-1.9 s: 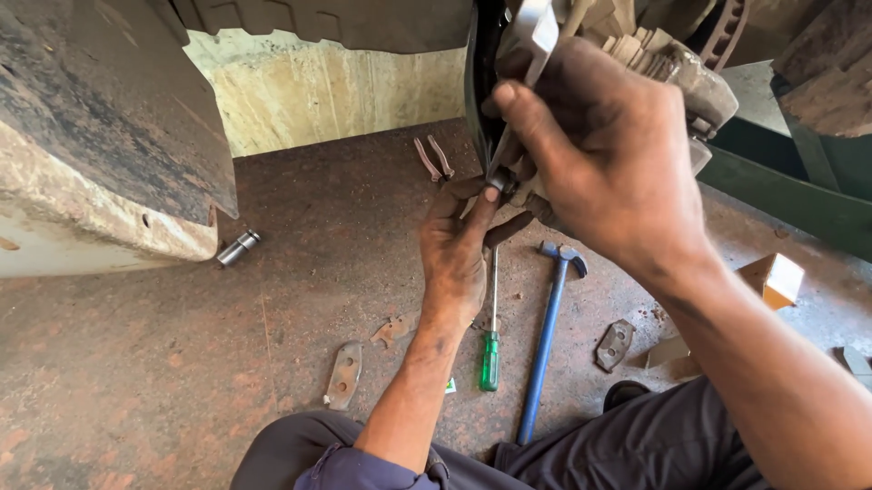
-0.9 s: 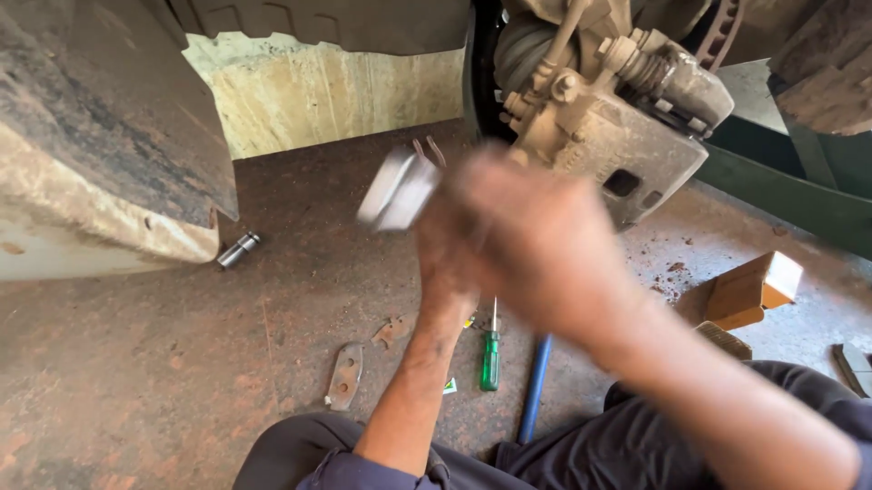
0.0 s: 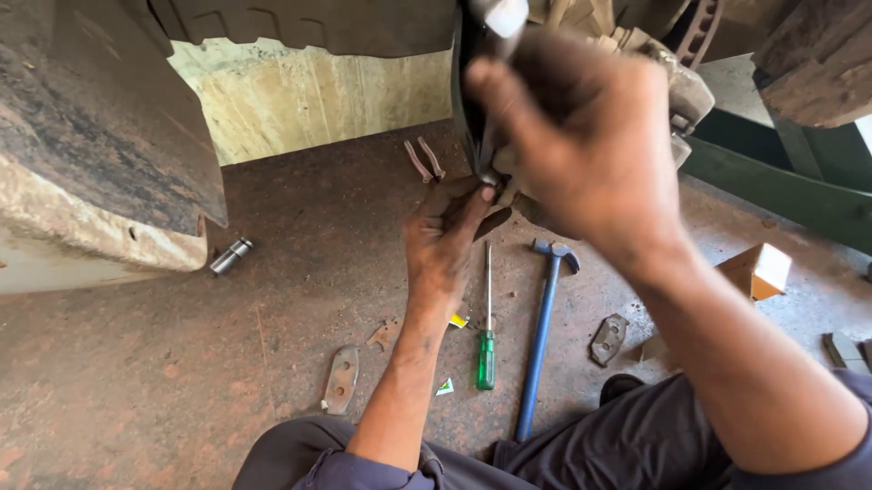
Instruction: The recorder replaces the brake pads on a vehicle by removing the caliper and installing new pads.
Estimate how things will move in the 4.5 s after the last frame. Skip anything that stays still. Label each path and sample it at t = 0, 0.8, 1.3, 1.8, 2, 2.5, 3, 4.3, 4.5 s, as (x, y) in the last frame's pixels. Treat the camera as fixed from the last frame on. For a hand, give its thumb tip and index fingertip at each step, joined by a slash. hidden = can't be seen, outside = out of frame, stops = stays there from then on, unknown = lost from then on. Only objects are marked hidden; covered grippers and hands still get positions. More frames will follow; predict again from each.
silver ring spanner: (493, 88) (433, 263) (486, 77) (416, 253) (485, 97) (430, 258) (426, 269) (492, 112) (440, 161)
left hand: (486, 195)/(487, 187) (467, 202)/(487, 195) (487, 205)/(487, 196) (478, 216)/(489, 212) (485, 202)/(488, 194) (471, 198)/(476, 185) (482, 202)/(488, 196) (487, 198)/(488, 188) (491, 197)/(489, 188)
right hand: (476, 84)/(476, 86) (415, 298)/(402, 287) (471, 95)/(480, 91) (407, 285)/(389, 274) (484, 106)/(485, 86) (412, 282)/(401, 273) (399, 335)/(383, 320) (476, 95)/(484, 77) (451, 190)/(436, 184)

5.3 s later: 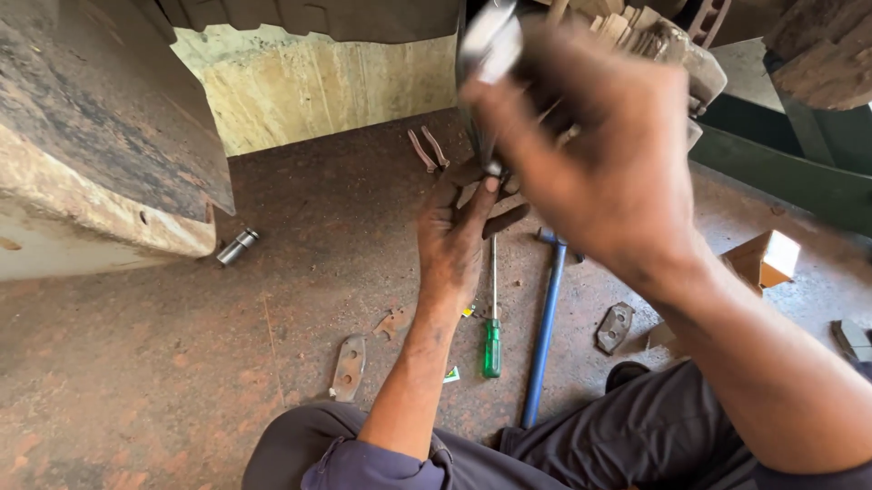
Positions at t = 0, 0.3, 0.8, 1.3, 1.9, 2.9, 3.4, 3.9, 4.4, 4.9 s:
silver ring spanner: (488, 82) (488, 78) (439, 132) (430, 260) (431, 254) (463, 230) (410, 223) (442, 218) (474, 213) (467, 256)
torn yellow grease sachet: (469, 312) (469, 312) (469, 312) hidden hidden (474, 313) hidden hidden hidden (594, 338)
left hand: (491, 186)/(492, 175) (498, 188)/(496, 178) (484, 190)/(488, 175) (489, 191)/(494, 177) (490, 187)/(495, 175) (513, 203)/(508, 197) (490, 199)/(482, 189) (683, 165)/(659, 145) (531, 184)/(518, 173) (519, 216)/(521, 178)
right hand: (510, 74)/(498, 57) (473, 143)/(474, 139) (446, 172)/(447, 153) (402, 326)/(388, 309) (404, 326)/(383, 314) (470, 321)/(475, 308) outside unknown

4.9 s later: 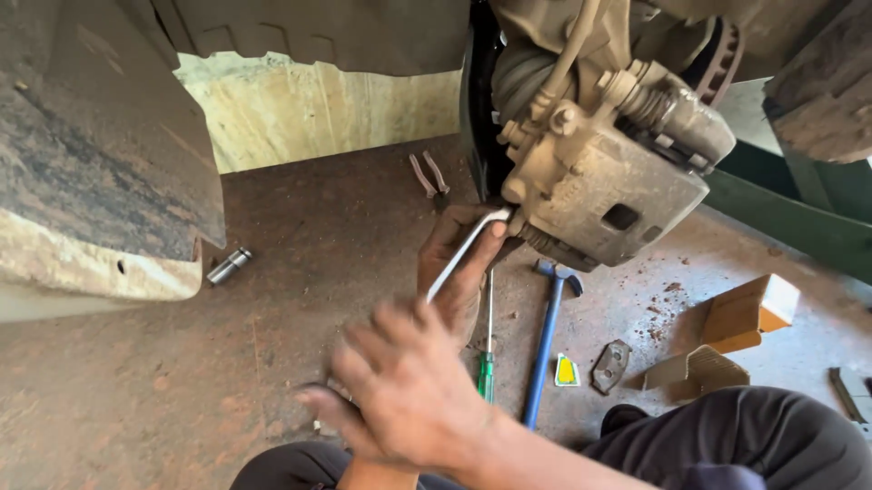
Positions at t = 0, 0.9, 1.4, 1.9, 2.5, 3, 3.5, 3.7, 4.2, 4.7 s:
silver ring spanner: (433, 291) (426, 279) (487, 231) (436, 290) (439, 269) (442, 277) (465, 270) (466, 259) (468, 234) (437, 272)
left hand: (489, 253)/(495, 211) (484, 234)/(496, 222) (436, 291)/(482, 277) (472, 228)/(499, 230) (386, 255)/(433, 284) (490, 240)/(487, 221) (510, 235)/(501, 253) (493, 217)/(482, 232) (512, 221)/(504, 220) (513, 224)/(506, 214)
right hand: (323, 380)/(356, 353) (354, 277)/(399, 314) (345, 320)/(403, 354) (310, 364)/(362, 363) (331, 285)/(385, 323) (323, 295)/(385, 329) (294, 345)/(396, 369) (330, 200)/(413, 299) (406, 174)/(373, 185) (387, 240)/(372, 217)

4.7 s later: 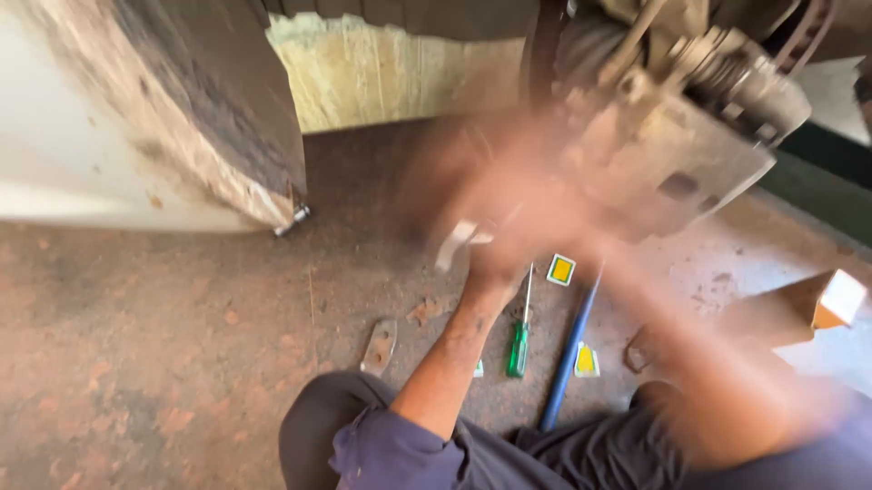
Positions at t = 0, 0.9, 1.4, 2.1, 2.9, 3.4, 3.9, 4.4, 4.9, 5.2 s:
silver ring spanner: (477, 234) (494, 235) (503, 236) (512, 220) (509, 197) (547, 133) (615, 20) (581, 51) (591, 59) (586, 46)
left hand: (554, 194)/(547, 187) (499, 167)/(509, 193) (541, 153)/(541, 160) (497, 226)/(531, 212) (550, 185)/(545, 191) (592, 130)/(577, 127) (654, 81)/(633, 60) (672, 91)/(637, 61) (685, 85)/(668, 83) (690, 73)/(669, 84)
right hand: (435, 194)/(421, 174) (406, 193)/(458, 253) (405, 218)/(417, 262) (374, 282)/(455, 306) (391, 172)/(471, 243) (393, 154)/(505, 216) outside outside/(650, 46) outside/(579, 20) outside

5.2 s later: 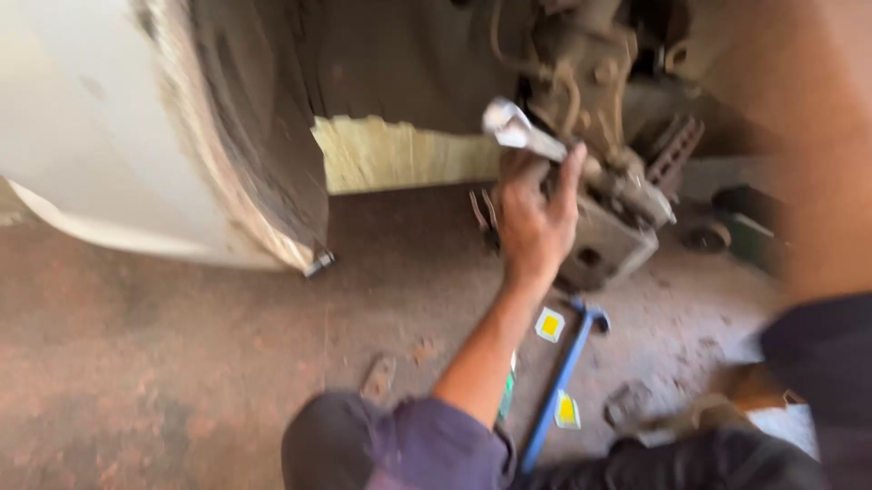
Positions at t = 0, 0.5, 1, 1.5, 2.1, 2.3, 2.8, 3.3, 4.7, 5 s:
silver ring spanner: (531, 136) (498, 114) (683, 196) (832, 262) (458, 358) (442, 359) (471, 387) stops
brake caliper and hub assembly: (606, 225) (602, 236) (597, 214) (601, 211) (583, 236) stops
green-handled screwdriver: (507, 389) (507, 389) (507, 389) (507, 389) (507, 389) (507, 389) (507, 389) (507, 389) (531, 335) (527, 338)
dark metal brake shim: (627, 404) (627, 404) (627, 404) (627, 404) (627, 404) (627, 404) (627, 404) (627, 382) (506, 326) (506, 321)
grey-brown metal brake shim: (377, 377) (377, 377) (377, 377) (377, 377) (377, 377) (377, 377) (377, 377) (377, 377) (385, 352) (389, 352)
rusty notched brake shim: (424, 350) (424, 350) (424, 350) (424, 350) (424, 350) (424, 350) (424, 350) (424, 350) (418, 325) (411, 342)
square yellow grease sachet: (549, 324) (549, 324) (549, 324) (549, 324) (549, 324) (546, 313) (526, 365) (503, 389) hidden hidden
left hand: (575, 165)/(572, 170) (652, 276)/(534, 189) (635, 268)/(524, 194) (643, 278)/(534, 201) (450, 371)/(445, 373) (444, 381)/(429, 372) (527, 358)/(533, 356) (507, 389)/(501, 370) (426, 328)/(407, 331) (411, 344)/(395, 345)
right hand: (487, 81)/(462, 101) (510, 40)/(530, 135) unknown

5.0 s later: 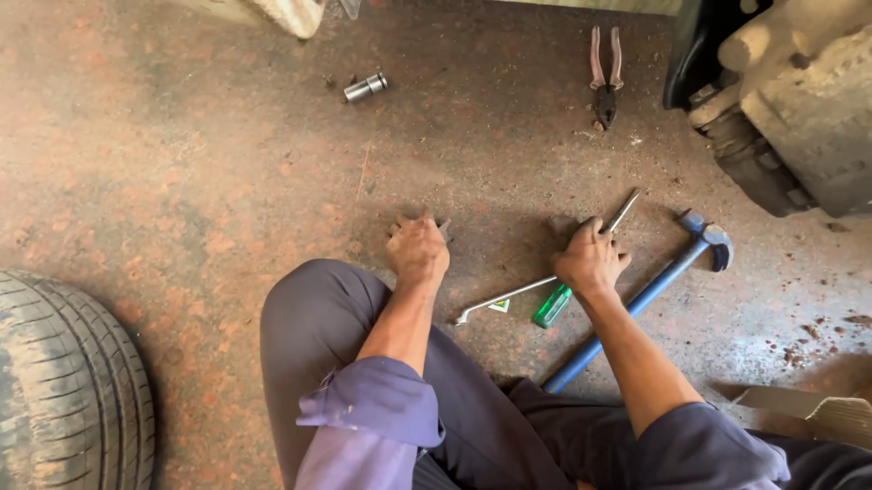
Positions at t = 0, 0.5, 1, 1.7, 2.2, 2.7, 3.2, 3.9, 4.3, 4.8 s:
green-handled screwdriver: (586, 259) (571, 190) (411, 278) stops
dark metal brake shim: (565, 231) (565, 210) (439, 275) outside outside hidden hidden hidden hidden hidden
grey-brown metal brake shim: (409, 231) (454, 215) (387, 291) outside outside hidden hidden hidden hidden hidden
rusty notched brake shim: (439, 227) (473, 221) (352, 252) outside outside hidden hidden hidden hidden hidden
square yellow grease sachet: hidden (372, 227) hidden outside outside (454, 478) (647, 441) outside hidden hidden
left hand: (438, 229)/(419, 225) (456, 212)/(450, 223) (361, 269)/(369, 277) outside outside (428, 370)/(455, 357) (562, 387)/(568, 375) outside outside outside
right hand: (563, 262)/(601, 219) (538, 209)/(565, 182) (403, 266)/(409, 249) outside (152, 485)/(171, 487) outside outside outside outside outside

